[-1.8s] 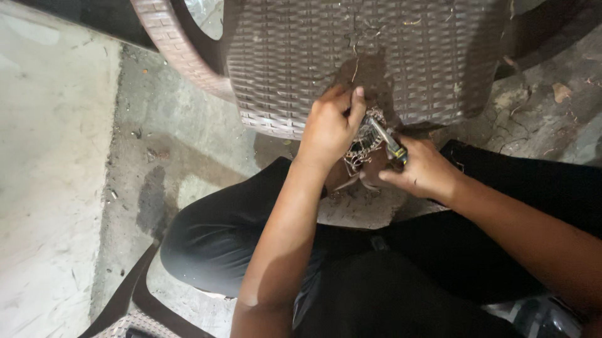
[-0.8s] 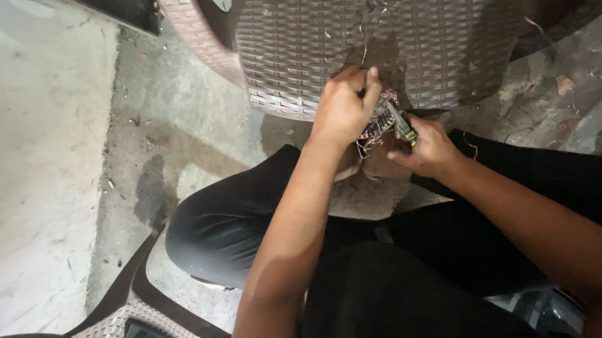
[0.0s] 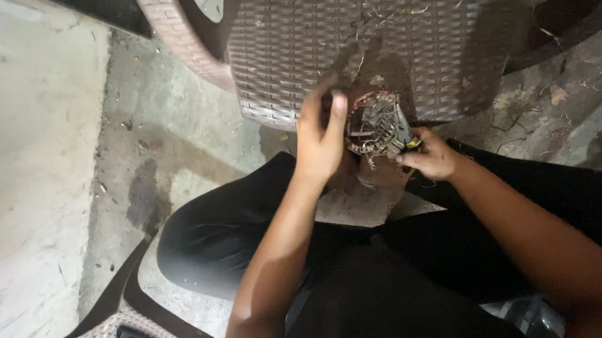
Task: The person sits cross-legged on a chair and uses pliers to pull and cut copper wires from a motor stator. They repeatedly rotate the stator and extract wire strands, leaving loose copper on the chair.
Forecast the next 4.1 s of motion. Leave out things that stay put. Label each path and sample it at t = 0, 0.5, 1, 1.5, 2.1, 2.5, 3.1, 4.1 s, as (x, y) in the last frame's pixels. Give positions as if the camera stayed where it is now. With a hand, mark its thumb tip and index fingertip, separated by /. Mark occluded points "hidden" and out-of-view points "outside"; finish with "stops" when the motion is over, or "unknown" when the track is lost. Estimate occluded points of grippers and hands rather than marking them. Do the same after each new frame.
rusty motor stator with copper windings: (373, 122) (368, 121) (361, 138) (374, 150) (385, 150) (379, 146) (351, 142) (360, 145)
pliers with yellow and black handles: (406, 136) (398, 144) (387, 183) (399, 195) (393, 192) (391, 173) (392, 168) (388, 164)
left hand: (346, 89)/(335, 67) (340, 97)/(350, 114) (338, 119)/(335, 152) (357, 142)/(347, 174) (383, 159)/(371, 175) (370, 132)/(362, 167) (329, 103)/(344, 133) (336, 108)/(347, 141)
right hand: (367, 156)/(361, 144) (373, 172)/(360, 148) (392, 202)/(370, 171) (413, 214)/(389, 197) (389, 194)/(373, 189) (386, 207)/(375, 187) (379, 196)/(376, 160) (365, 187)/(365, 163)

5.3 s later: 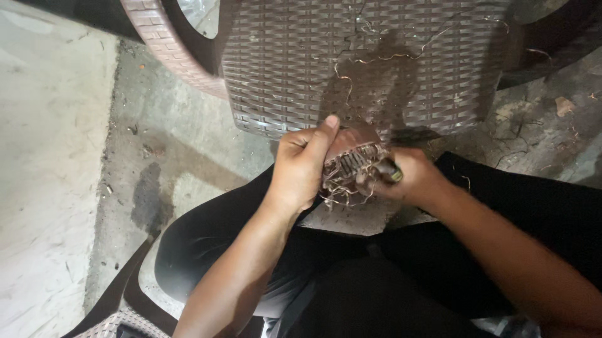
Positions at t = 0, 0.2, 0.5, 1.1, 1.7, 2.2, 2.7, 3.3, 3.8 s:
rusty motor stator with copper windings: (354, 157) (355, 155) (361, 155) (356, 157) (363, 154) (349, 152) (359, 167) (378, 180) (372, 184)
pliers with yellow and black handles: (388, 170) (386, 167) (392, 167) (390, 177) (396, 168) (402, 187) (413, 202) (389, 208) (374, 210)
left hand: (331, 121)/(338, 155) (330, 121)/(342, 149) (343, 127)/(341, 163) (328, 121)/(336, 155) (339, 117)/(349, 148) (310, 131)/(344, 147) (315, 138)/(350, 167) (362, 167)/(357, 199) (350, 172)/(346, 201)
right hand: (365, 187)/(368, 170) (362, 182)/(366, 158) (366, 180)/(367, 165) (366, 207)/(360, 191) (366, 178)/(373, 153) (409, 208)/(396, 181) (420, 228)/(406, 214) (400, 229)/(380, 213) (380, 230)/(363, 202)

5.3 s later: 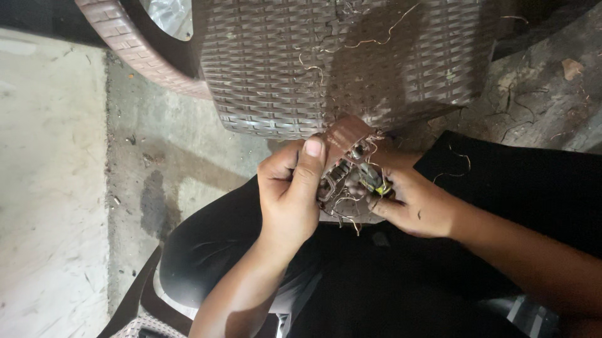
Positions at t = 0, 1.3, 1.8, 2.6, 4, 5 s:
rusty motor stator with copper windings: (344, 158) (358, 162) (356, 163) (345, 158) (346, 156) (350, 156)
pliers with yellow and black handles: (373, 178) (368, 179) (370, 182) (385, 167) (375, 172) (386, 165)
left hand: (314, 145)/(317, 179) (341, 154)/(353, 167) (337, 155)/(346, 172) (313, 134)/(321, 165) (323, 145)/(326, 176) (321, 132)/(336, 150)
right hand: (367, 205)/(352, 187) (359, 202)/(352, 190) (359, 201)/(349, 192) (362, 177)/(371, 159) (368, 195)/(353, 176) (364, 180)/(362, 159)

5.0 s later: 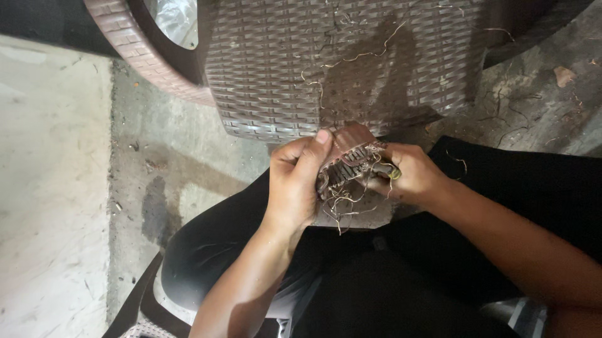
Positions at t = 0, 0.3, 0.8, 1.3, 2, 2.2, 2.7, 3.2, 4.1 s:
rusty motor stator with copper windings: (349, 160) (338, 154) (337, 151) (328, 156) (338, 162) (335, 158) (337, 161) (333, 154) (328, 164)
pliers with yellow and black handles: (385, 170) (387, 157) (385, 160) (402, 180) (402, 180) (396, 176) (405, 177) (423, 196) (419, 197)
left hand: (321, 136)/(336, 154) (307, 119)/(328, 128) (305, 118)/(318, 147) (283, 127)/(313, 130) (300, 133)/(320, 156) (296, 137)/(314, 153) (297, 136)/(310, 160) (306, 156)/(298, 185) (291, 147)/(304, 173)
right hand: (363, 185)/(361, 164) (371, 162)/(377, 141) (367, 169)/(381, 148) (396, 202)/(381, 179) (397, 200)/(381, 170) (394, 199)/(384, 165) (400, 206)/(392, 182) (442, 226)/(418, 208) (428, 223)/(403, 216)

